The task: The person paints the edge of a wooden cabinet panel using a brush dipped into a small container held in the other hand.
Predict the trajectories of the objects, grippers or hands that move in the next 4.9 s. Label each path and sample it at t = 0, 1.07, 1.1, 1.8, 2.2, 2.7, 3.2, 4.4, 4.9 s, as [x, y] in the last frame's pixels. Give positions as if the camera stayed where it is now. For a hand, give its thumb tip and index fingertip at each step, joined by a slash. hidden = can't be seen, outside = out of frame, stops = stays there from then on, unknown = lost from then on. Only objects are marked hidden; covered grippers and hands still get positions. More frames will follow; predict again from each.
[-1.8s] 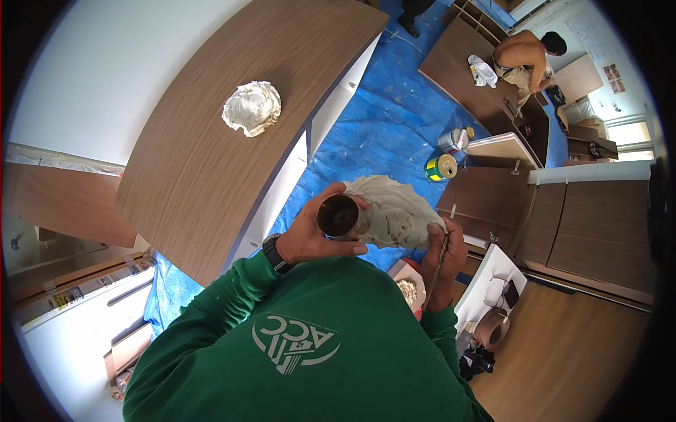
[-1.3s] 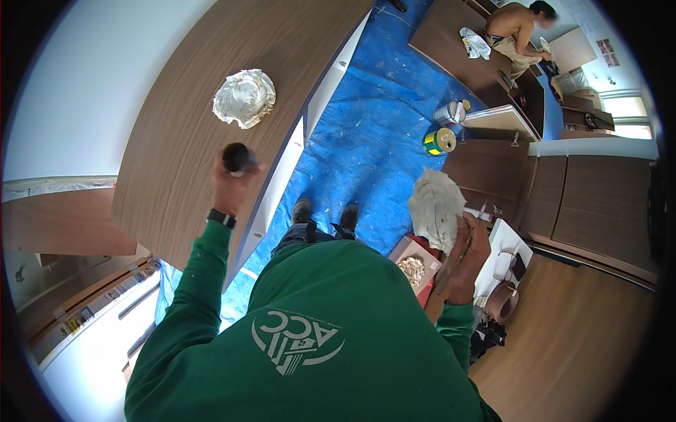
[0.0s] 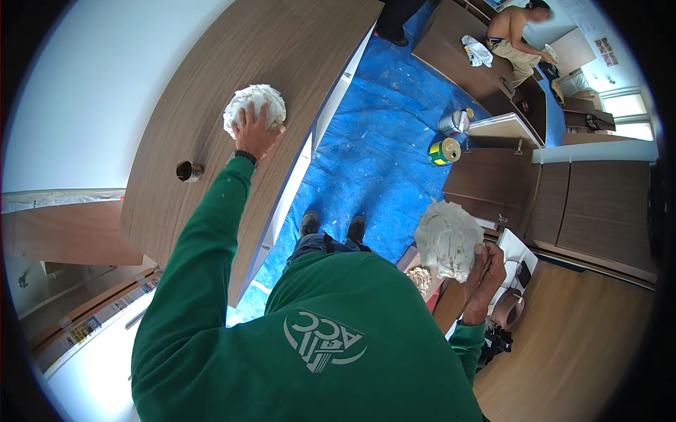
small metal can: [189, 171] [189, 171] [189, 171] [189, 171] [189, 171] [189, 171] [187, 171] [323, 134] [373, 138]
thin paintbrush: [475, 287] [430, 226] [419, 200] [402, 186] [449, 250] [457, 237] [441, 213] [458, 206] [462, 201]
large off-white rag: [449, 241] [382, 175] [367, 169] [248, 100] stops
small white rag: [255, 109] [290, 255] [289, 260] [300, 263] [305, 229] hidden hidden hidden hidden
left hand: [276, 125]/[263, 105] [277, 221]/[286, 226] [284, 231]/[292, 238] [281, 264]/[284, 257] [280, 228]/[279, 224] [249, 208]/[230, 208] [202, 164]/[185, 167] [330, 160]/[320, 120] [363, 162]/[375, 110]
right hand: [480, 247]/[480, 247] [404, 187]/[408, 182] [389, 176]/[393, 171] [384, 175]/[390, 179] [439, 236]/[437, 235] [448, 221]/[443, 216] [425, 193]/[430, 192] [430, 195]/[442, 188] [417, 182]/[427, 179]

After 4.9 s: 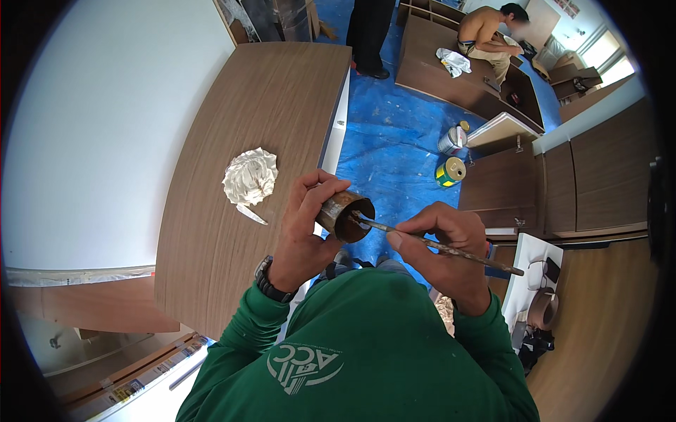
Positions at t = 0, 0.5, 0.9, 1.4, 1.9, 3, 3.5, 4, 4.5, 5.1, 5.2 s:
small metal can: [344, 215] [355, 224] [352, 227] [339, 205] [345, 138] [301, 65] stops
thin paintbrush: [438, 246] [432, 251] [427, 248] [431, 222] [432, 160] [374, 94] [364, 94] stops
left hand: [353, 226]/[347, 183] [355, 234]/[365, 190] [344, 238]/[360, 191] [348, 223]/[338, 179] [351, 174]/[338, 137] [309, 73]/[289, 69] stops
right hand: [394, 240]/[402, 235] [378, 237]/[384, 233] [376, 237]/[383, 231] [387, 224]/[391, 220] [396, 164]/[397, 159] [355, 86]/[358, 84] [344, 85]/[348, 84] stops

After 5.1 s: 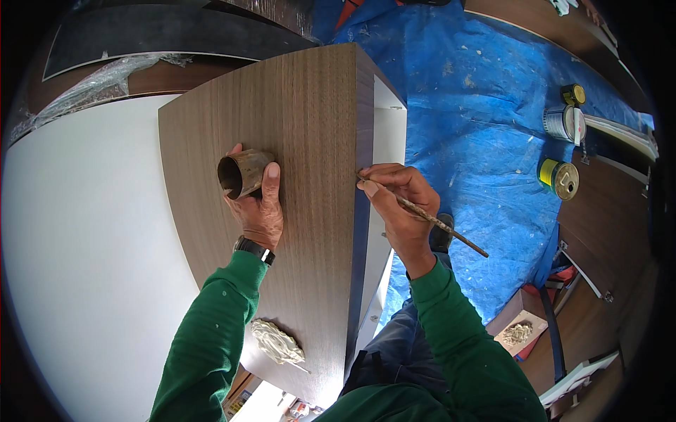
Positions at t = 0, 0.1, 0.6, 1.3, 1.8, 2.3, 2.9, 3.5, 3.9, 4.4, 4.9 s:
thin paintbrush: [424, 214] [424, 214] [424, 217] [424, 225] [424, 215] [424, 216] [423, 223] [422, 231] [421, 236] [423, 233] [423, 228]
right hand: [367, 187]/[373, 183] [367, 186]/[373, 182] [365, 190]/[371, 186] [366, 202]/[372, 198] [367, 185]/[373, 180] [365, 189]/[372, 184] [365, 197]/[371, 192] [364, 207]/[370, 202] [363, 213]/[369, 208] [367, 207]/[373, 203] [363, 202]/[370, 197]

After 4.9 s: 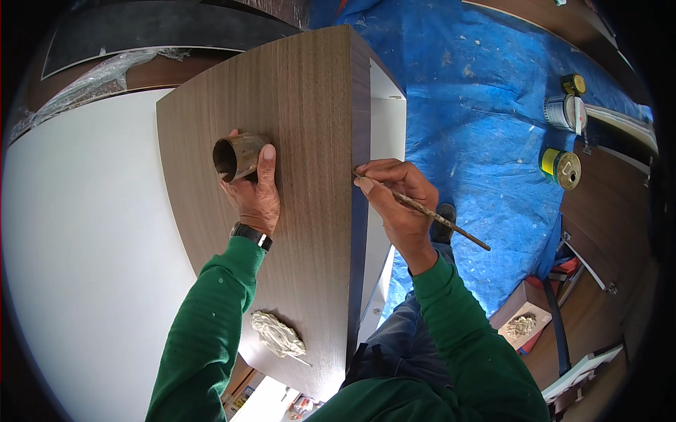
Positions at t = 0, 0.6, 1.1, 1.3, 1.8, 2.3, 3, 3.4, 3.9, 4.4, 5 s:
thin paintbrush: [424, 210] [423, 217] [422, 225] [422, 227] [422, 234] [420, 240] [420, 241] [420, 245] [419, 252] [419, 257] [452, 296]
right hand: [362, 184]/[369, 179] [362, 193]/[367, 187] [363, 202]/[367, 197] [364, 205]/[368, 202] [363, 212]/[368, 209] [361, 220]/[366, 218] [363, 221]/[368, 217] [362, 224]/[367, 222] [361, 234]/[364, 230] [362, 240]/[366, 237] [408, 281]/[415, 275]

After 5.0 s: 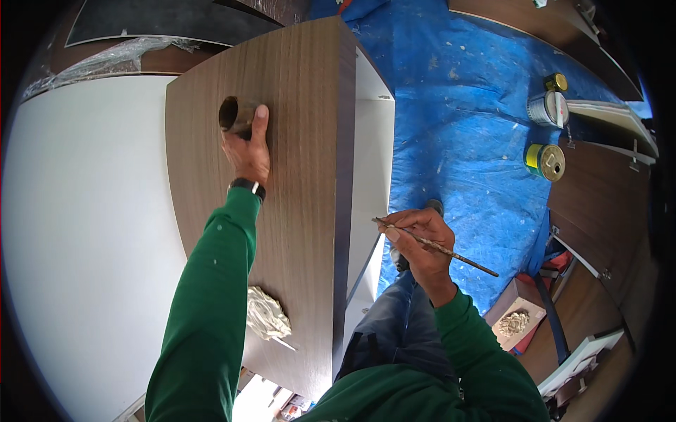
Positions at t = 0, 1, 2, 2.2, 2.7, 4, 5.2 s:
small metal can: [239, 115] [340, 349] [335, 363] [314, 320] [242, 140] [251, 149] [252, 149]
thin paintbrush: [435, 247] [431, 408] [401, 406] [417, 397] [423, 279] [393, 214] [393, 220]
left hand: [267, 109]/[243, 104] [353, 346]/[330, 341] [341, 354]/[327, 359] [327, 320]/[300, 307] [272, 140]/[240, 131] [283, 144]/[262, 140] [284, 144]/[261, 138]
right hand: [390, 232]/[396, 226] [383, 394]/[391, 393] [357, 387]/[363, 388] [375, 380]/[378, 377] [387, 259]/[387, 249] [348, 190]/[352, 185] [347, 197]/[350, 192]

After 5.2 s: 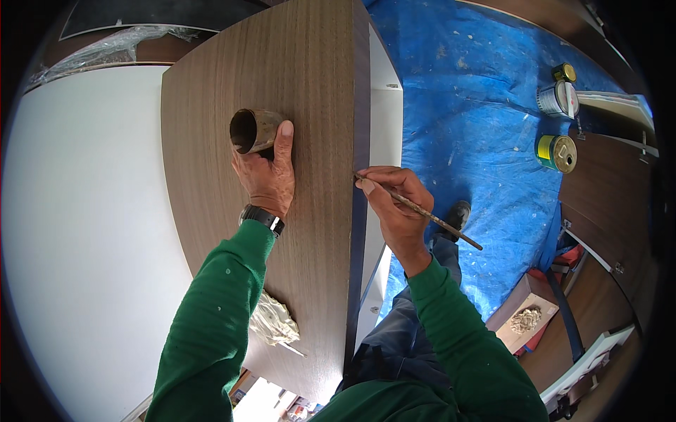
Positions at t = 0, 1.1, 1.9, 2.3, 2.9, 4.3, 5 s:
thin paintbrush: [419, 210] [419, 205] [418, 205] [420, 213] [419, 218] [419, 222] [420, 226]
right hand: [366, 185]/[370, 179] [366, 177]/[372, 169] [365, 176]/[371, 168] [364, 185]/[370, 178] [365, 191]/[369, 185] [365, 196]/[371, 190] [363, 203]/[368, 199]

